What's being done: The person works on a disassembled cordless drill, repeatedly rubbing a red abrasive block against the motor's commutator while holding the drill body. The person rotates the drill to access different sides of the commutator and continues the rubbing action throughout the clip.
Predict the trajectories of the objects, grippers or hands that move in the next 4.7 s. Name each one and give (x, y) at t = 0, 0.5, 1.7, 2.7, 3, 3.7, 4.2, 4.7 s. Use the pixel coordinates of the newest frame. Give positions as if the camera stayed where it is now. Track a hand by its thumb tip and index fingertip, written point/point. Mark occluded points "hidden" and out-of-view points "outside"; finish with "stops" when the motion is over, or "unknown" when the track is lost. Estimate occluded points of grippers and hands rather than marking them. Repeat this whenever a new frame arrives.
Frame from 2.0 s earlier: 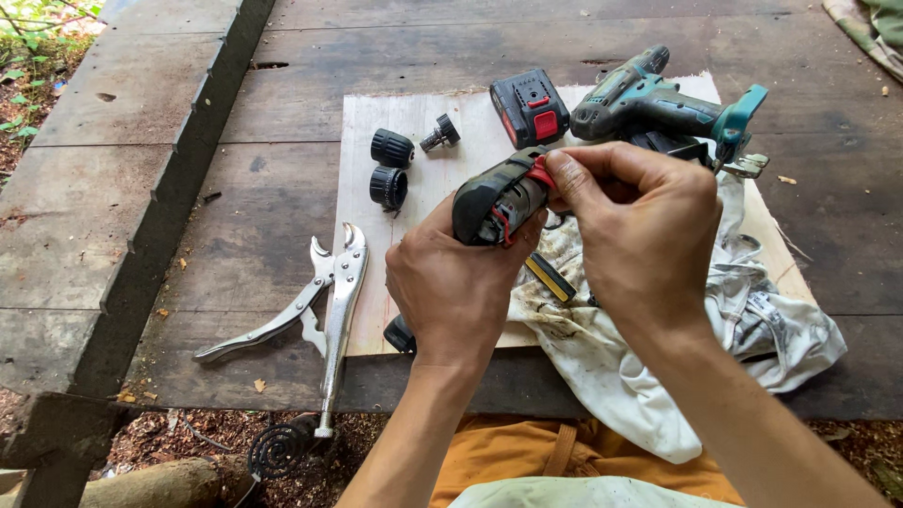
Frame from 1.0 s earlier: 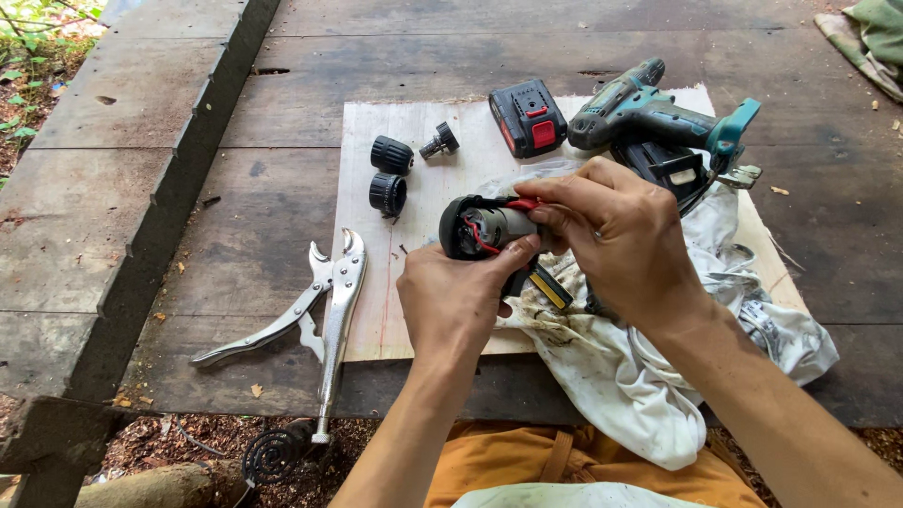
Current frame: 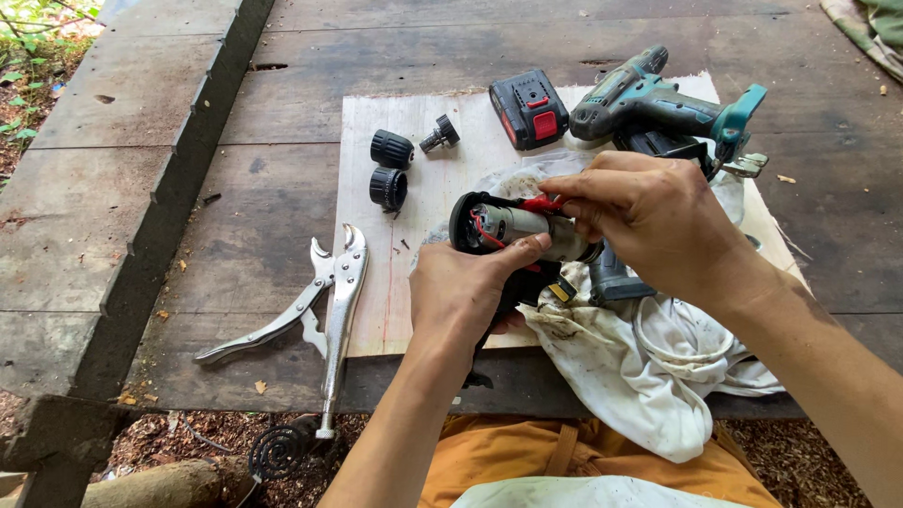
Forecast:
opened black cordless drill with exposed motor: (516, 240) (518, 239) (521, 252) (521, 250) (511, 243) (501, 248) stops
small red block piece: (540, 205) (537, 206) (544, 215) (547, 205) (535, 189) (515, 190) stops
left hand: (547, 240)/(524, 250) (551, 241)/(528, 263) (548, 250)/(532, 268) (526, 206)/(523, 248) (507, 198)/(516, 246) (499, 198)/(508, 250) (490, 212)/(497, 256) (491, 212)/(498, 246)
right hand: (568, 207)/(546, 184) (564, 221)/(552, 201) (575, 231)/(577, 222) (576, 200)/(566, 189) (602, 193)/(584, 182) (585, 224)/(566, 227) (549, 185)/(539, 172) (544, 159)/(530, 154)

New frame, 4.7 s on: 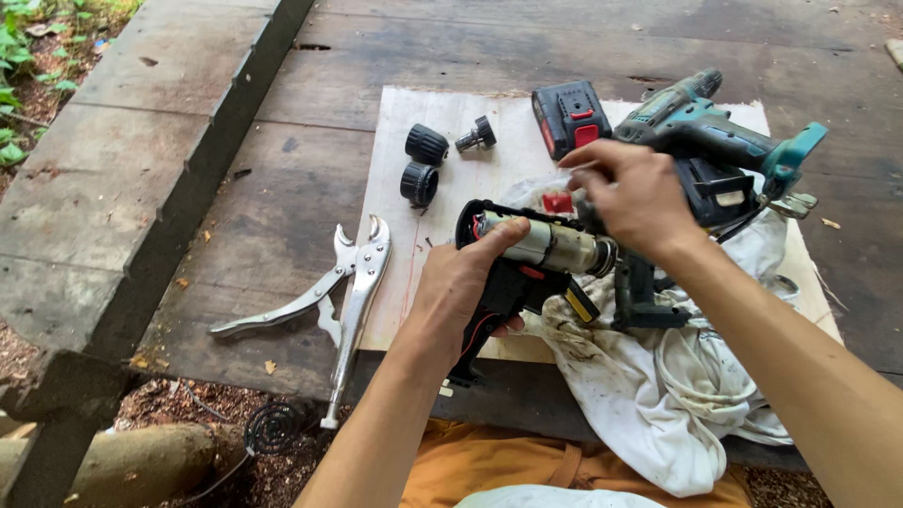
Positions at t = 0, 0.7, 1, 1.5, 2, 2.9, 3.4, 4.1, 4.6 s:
opened black cordless drill with exposed motor: (523, 264) (525, 282) (527, 289) (548, 295) (551, 291) (550, 287) (556, 286) (561, 285) (564, 290)
small red block piece: (557, 203) (595, 237) (659, 230) (666, 264) (657, 269) (661, 272) (680, 264) (680, 276) (685, 286)
left hand: (520, 223)/(523, 258) (524, 240)/(527, 284) (526, 246)/(526, 288) (552, 252)/(549, 289) (557, 251)/(551, 293) (556, 243)/(552, 287) (566, 243)/(554, 285) (570, 242)/(560, 292) (574, 247)/(558, 286)
right hand: (577, 173)/(564, 167) (556, 223)/(546, 212) (620, 174)/(594, 181) (607, 202)/(588, 202) (597, 212)/(571, 208) (596, 226)/(563, 215) (603, 226)/(572, 197) (599, 259)/(581, 228) (595, 251)/(582, 225)

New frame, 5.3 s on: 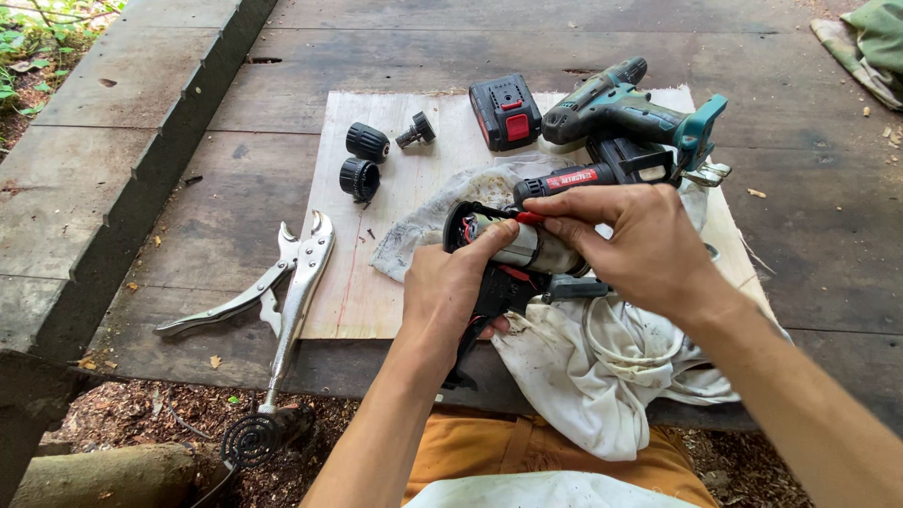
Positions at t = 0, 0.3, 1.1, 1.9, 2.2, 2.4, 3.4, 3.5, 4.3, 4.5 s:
opened black cordless drill with exposed motor: (506, 264) (523, 267) (520, 257) (522, 254) (522, 254) (524, 256) (516, 256) stops
small red block piece: (529, 217) (550, 219) (543, 201) (545, 198) (544, 203) (544, 204) (536, 211) (532, 212) (547, 213) (549, 199)
left hand: (511, 222)/(509, 270) (529, 224)/(525, 267) (525, 208)/(525, 258) (535, 205)/(525, 257) (538, 205)/(520, 260) (539, 210)/(518, 264) (528, 213)/(510, 271) (527, 216)/(508, 273) (532, 217)/(519, 271) (524, 217)/(519, 270)
right hand: (544, 222)/(528, 199) (587, 221)/(543, 203) (570, 209)/(563, 189) (566, 207)/(570, 191) (565, 214)/(559, 189) (567, 217)/(561, 193) (558, 232)/(554, 210) (554, 230)/(551, 210) (566, 219)/(550, 192) (572, 207)/(559, 180)

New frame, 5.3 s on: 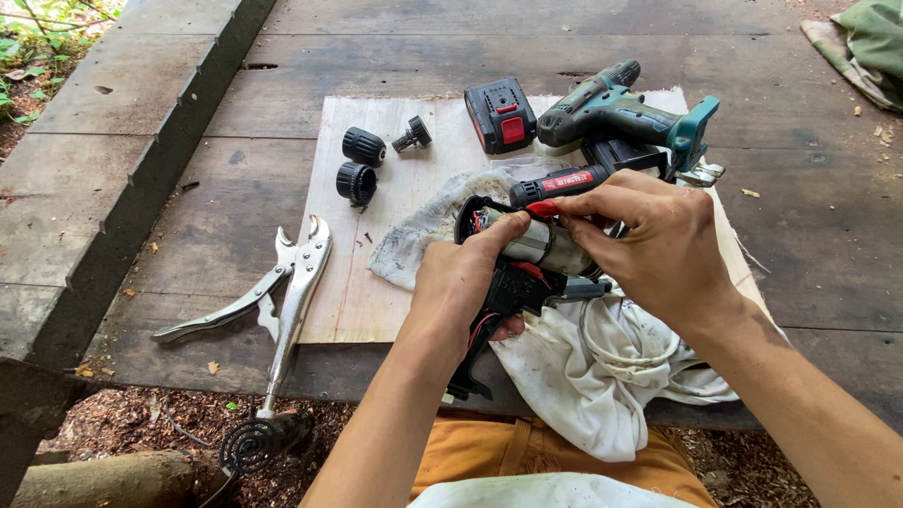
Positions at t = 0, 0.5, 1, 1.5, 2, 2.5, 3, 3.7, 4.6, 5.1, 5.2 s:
opened black cordless drill with exposed motor: (518, 262) (519, 261) (513, 253) (509, 253) (511, 257) (514, 270) (509, 262) (504, 261) (496, 270) stops
small red block piece: (542, 209) (542, 211) (532, 204) (530, 200) (531, 204) (532, 225) (537, 220) (532, 210) (527, 226) (551, 201) (548, 197)
left hand: (525, 215)/(524, 269) (528, 215)/(515, 275) (525, 208)/(509, 268) (519, 218)/(517, 247) (518, 227)/(517, 250) (528, 238)/(526, 267) (532, 234)/(510, 277) (511, 229)/(511, 264) (504, 220)/(507, 253) (495, 229)/(493, 250) (497, 231)/(493, 256)
right hand: (571, 220)/(555, 194) (568, 232)/(556, 205) (557, 222)/(546, 197) (560, 218)/(552, 191) (557, 218)/(547, 197) (549, 232)/(537, 210) (545, 229)/(564, 228) (559, 208)/(549, 182) (537, 240)/(525, 205) (568, 202)/(543, 186) (565, 197)/(546, 186)

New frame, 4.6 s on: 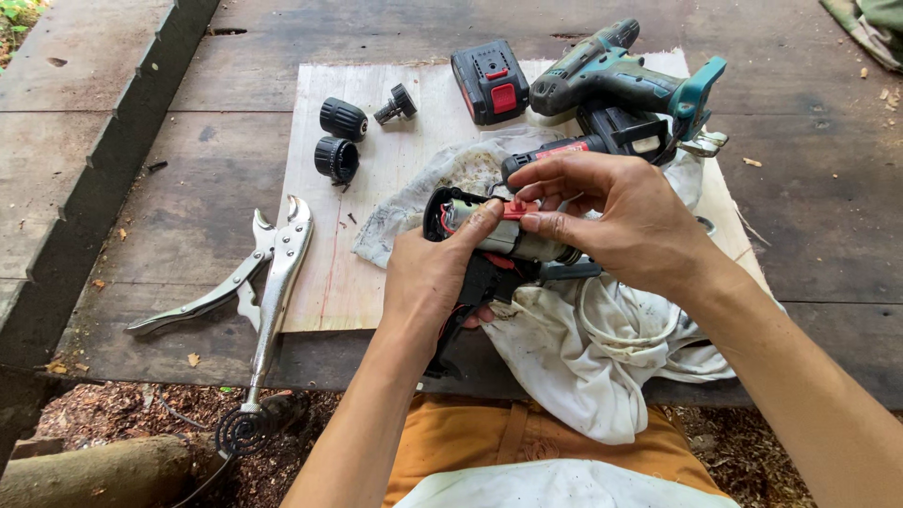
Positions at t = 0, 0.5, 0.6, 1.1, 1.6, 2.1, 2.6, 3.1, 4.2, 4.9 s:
opened black cordless drill with exposed motor: (488, 255) (482, 257) (484, 258) (487, 252) (490, 251) (485, 243) (485, 242) (489, 243) (495, 240) (499, 237)
small red block piece: (519, 209) (544, 182) (540, 178) (527, 188) (520, 199) (504, 198) (509, 191) (513, 192) (515, 194) (523, 192)
right hand: (530, 223)/(516, 187) (561, 183)/(535, 167) (557, 178)/(537, 167) (540, 192)/(539, 181) (538, 210)/(531, 194) (525, 204)/(518, 170) (531, 197)/(519, 173) (534, 203)/(521, 176) (536, 209)/(529, 189) (544, 216)/(536, 195)

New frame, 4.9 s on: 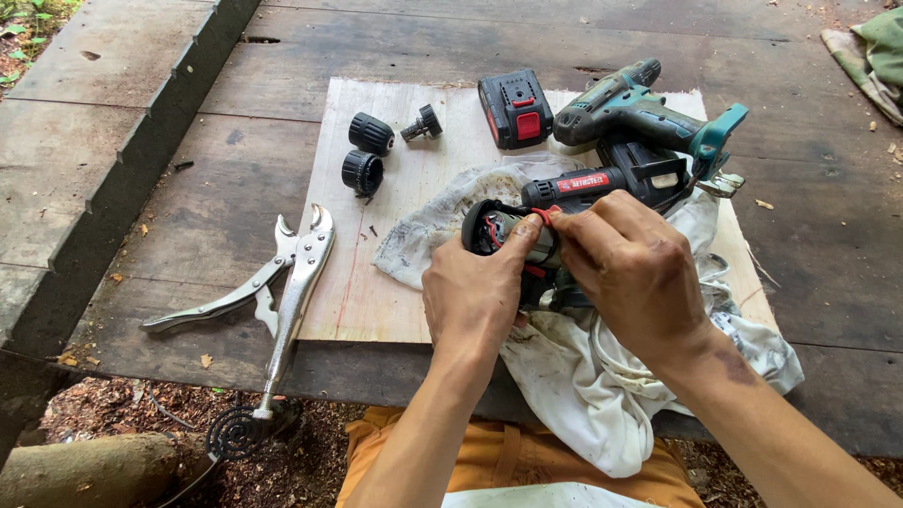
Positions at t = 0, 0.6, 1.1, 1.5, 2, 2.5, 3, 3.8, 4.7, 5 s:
opened black cordless drill with exposed motor: (518, 257) (509, 252) (497, 259) (498, 259) (487, 279) (475, 299) (472, 305) (496, 319) (479, 320) (471, 328)
small red block piece: (546, 214) (582, 185) (588, 223) hidden hidden hidden hidden hidden hidden (587, 244)
left hand: (535, 218)/(511, 259) (513, 202)/(515, 231) (494, 218)/(504, 242) (495, 233)/(509, 246) (495, 293)/(501, 271) (476, 306)/(480, 299) (469, 300)/(487, 310) (495, 322)/(500, 315) (480, 317)/(496, 319) (471, 315)/(484, 310)
right hand: (565, 240)/(559, 218) (599, 199)/(604, 187) (605, 207)/(582, 223) (587, 204)/(568, 230) (582, 213)/(560, 230) (565, 240)/(546, 243) (559, 244)/(541, 237) (563, 251)/(535, 260) (551, 243)/(527, 255) (589, 241)/(561, 216)

